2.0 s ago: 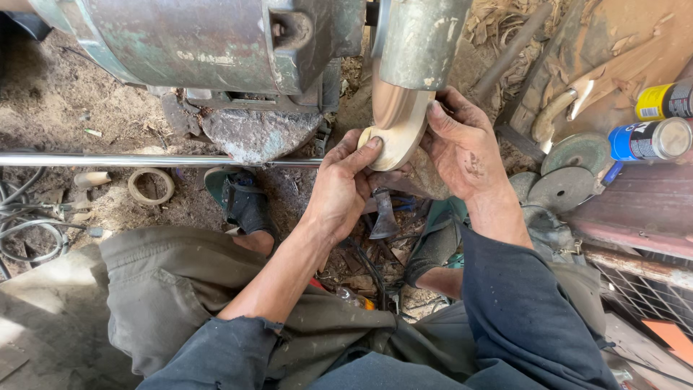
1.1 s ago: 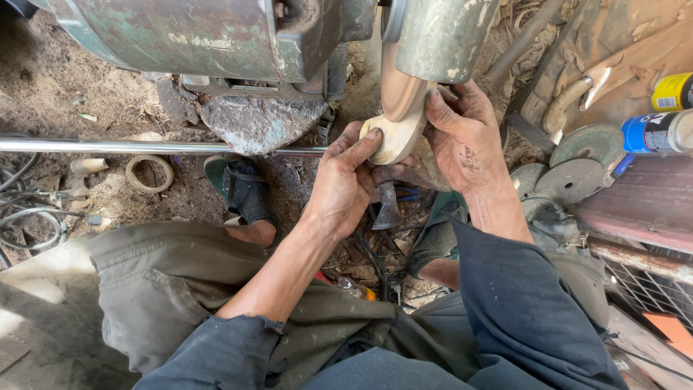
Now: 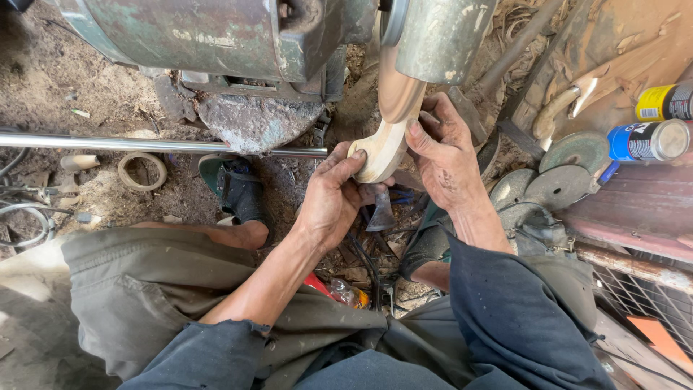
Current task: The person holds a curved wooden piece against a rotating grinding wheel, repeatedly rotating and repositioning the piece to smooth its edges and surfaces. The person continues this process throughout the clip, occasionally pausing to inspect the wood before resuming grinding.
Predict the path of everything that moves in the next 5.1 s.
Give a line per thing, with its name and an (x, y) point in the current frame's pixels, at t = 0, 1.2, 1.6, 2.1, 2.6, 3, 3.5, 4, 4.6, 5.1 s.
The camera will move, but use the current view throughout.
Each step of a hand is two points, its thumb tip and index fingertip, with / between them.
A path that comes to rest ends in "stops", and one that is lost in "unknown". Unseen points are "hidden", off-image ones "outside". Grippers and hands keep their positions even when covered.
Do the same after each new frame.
curved wooden handle piece: (396, 132) (445, 140) (439, 107) (429, 93) (415, 98) (400, 113) (390, 124) (406, 135) (420, 96) (418, 102)
left hand: (360, 152)/(374, 145) (400, 193)/(384, 159) (405, 164)/(390, 125) (393, 139)/(392, 130) (387, 133)/(389, 134) (378, 137)/(381, 135) (367, 154)/(371, 154) (371, 162)/(386, 160) (386, 137)/(385, 122) (391, 135)/(389, 121)
right hand: (413, 123)/(411, 106) (441, 165)/(450, 117) (440, 129)/(448, 90) (434, 111)/(446, 65) (419, 103)/(429, 60) (410, 113)/(413, 77) (399, 130)/(400, 92) (413, 141)/(412, 113) (436, 99)/(434, 64) (438, 95)/(435, 64)

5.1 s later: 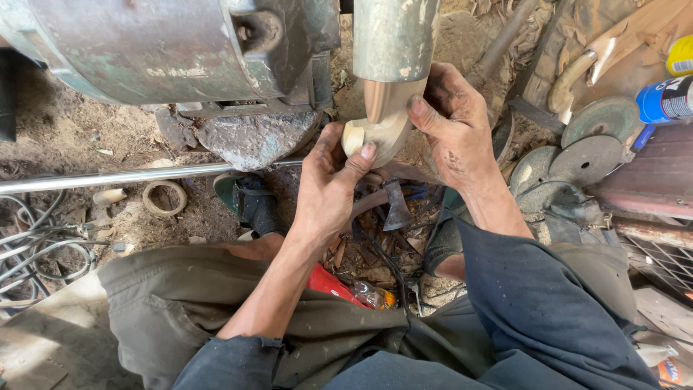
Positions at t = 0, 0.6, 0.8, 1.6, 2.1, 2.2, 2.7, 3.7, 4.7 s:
curved wooden handle piece: (397, 108) (393, 116) (390, 117) (357, 224) (385, 150) (378, 136) (364, 132) (355, 140) (399, 170)
left hand: (373, 145)/(373, 130) (366, 151)/(367, 138) (362, 158)/(363, 145) (371, 171)/(378, 173) (367, 171)/(369, 149) (354, 148)/(356, 137) (346, 142)/(346, 131) (335, 146)/(334, 137) (420, 199)/(412, 171)
right hand: (415, 99)/(411, 67) (405, 108)/(401, 80) (399, 115)/(397, 91) (393, 204)/(384, 148) (435, 120)/(431, 89) (435, 116)/(429, 81) (414, 113)/(411, 80) (399, 132)/(400, 95) (415, 161)/(399, 135)

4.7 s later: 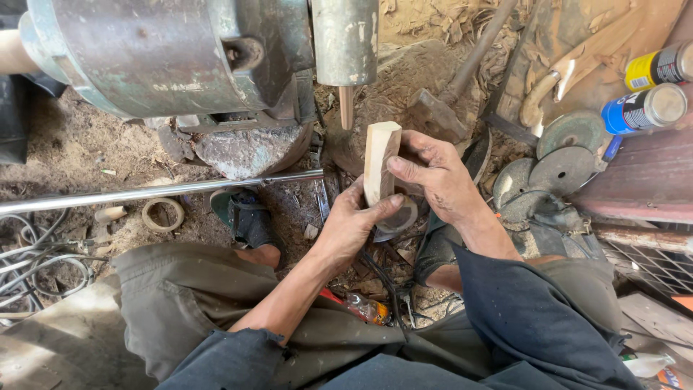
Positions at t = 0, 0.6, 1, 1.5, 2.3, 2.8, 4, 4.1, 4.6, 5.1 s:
curved wooden handle piece: (381, 173) (383, 162) (383, 158) (379, 146) (377, 126) (376, 118) (379, 120) (379, 121) (381, 129) (380, 115)
left hand: (400, 199)/(394, 176) (405, 178)/(398, 156) (400, 174)/(396, 156) (398, 169)/(400, 157) (395, 145)/(399, 140) (399, 140)/(399, 135) (401, 141)/(405, 153) (401, 139)/(407, 152) (412, 157)/(416, 165) (398, 141)/(404, 154)
right hand: (393, 163)/(380, 142) (381, 138)/(374, 122) (380, 130)/(376, 120) (380, 103)/(372, 91) (383, 82)/(377, 65) (388, 65)/(382, 59) (396, 60)/(390, 54) (398, 59)/(392, 52) (387, 103)/(375, 96) (389, 85)/(380, 78)

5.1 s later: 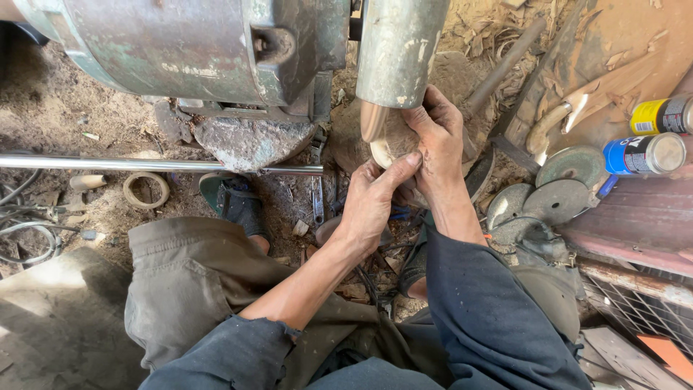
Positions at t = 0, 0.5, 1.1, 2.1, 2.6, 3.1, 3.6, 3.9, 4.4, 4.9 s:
curved wooden handle piece: (396, 128) (397, 124) (426, 99) (399, 126) (430, 89) (434, 89) (428, 112) (445, 131) (445, 131) (433, 91)
left hand: (412, 157)/(414, 170) (410, 148)/(415, 158) (414, 155)/(410, 138) (411, 150)/(414, 158) (405, 142)/(411, 146) (401, 140)/(403, 152) (435, 179)/(425, 169) (446, 196)/(421, 180) (426, 177)/(421, 157) (409, 149)/(412, 153)
right hand: (410, 98)/(401, 89) (410, 92)/(403, 86) (443, 93)/(430, 91) (407, 112)/(405, 95) (418, 108)/(417, 103) (414, 105)/(414, 95) (446, 120)/(424, 113) (469, 146)/(424, 133) (445, 148)/(436, 130) (415, 114)/(415, 98)

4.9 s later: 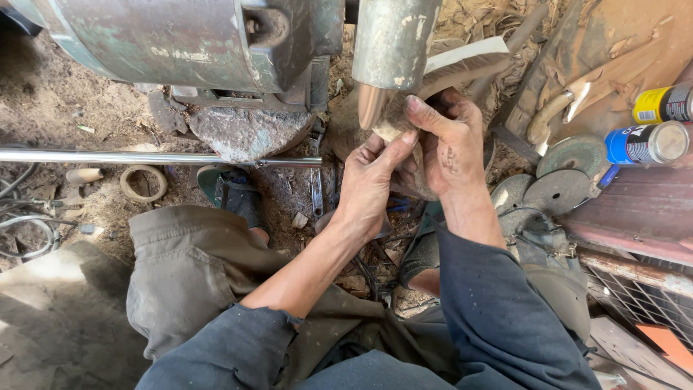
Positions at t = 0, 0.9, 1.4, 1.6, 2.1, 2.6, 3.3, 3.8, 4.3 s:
curved wooden handle piece: (433, 78) (428, 135) (415, 165) (413, 151) (410, 122) (409, 157) (397, 154) stops
left hand: (407, 139)/(410, 143) (414, 181)/(409, 175) (405, 179)/(403, 148) (426, 176)/(409, 146) (441, 163)/(441, 143) (419, 194)/(396, 164) (419, 174)/(411, 157) stops
right hand: (415, 102)/(415, 86) (452, 126)/(418, 128) (440, 154)/(412, 173) (445, 152)/(430, 129) (414, 149)/(420, 114) (437, 169)/(434, 127) (408, 141)/(410, 104) (399, 140)/(404, 113) (400, 140)/(406, 110)

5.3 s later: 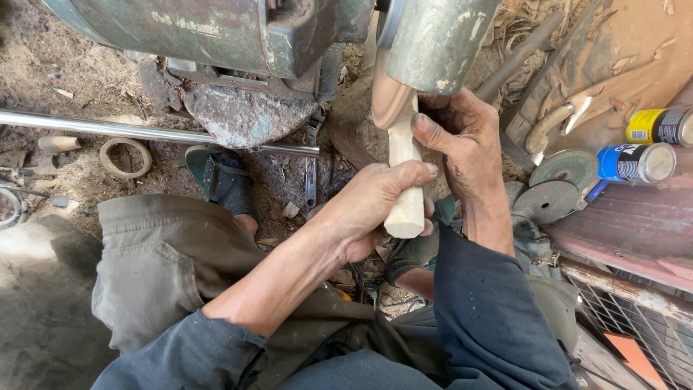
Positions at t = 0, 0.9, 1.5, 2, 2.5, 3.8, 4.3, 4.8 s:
curved wooden handle piece: (404, 154) (418, 150) (408, 140) (401, 149) (401, 147) (399, 147) (404, 149) (428, 172)
left hand: (432, 167)/(434, 186) (406, 184)/(376, 154) (413, 166)/(387, 133) (419, 168)/(394, 140) (420, 165)/(417, 162) (415, 160)/(407, 188) (428, 167)/(417, 139) (411, 200)/(392, 171)
right hand: (417, 121)/(420, 92) (443, 174)/(446, 122) (430, 160)/(427, 112) (421, 137)/(424, 103) (418, 123)/(423, 85) (418, 110)/(425, 70) (420, 137)/(429, 85) (449, 205)/(453, 135)

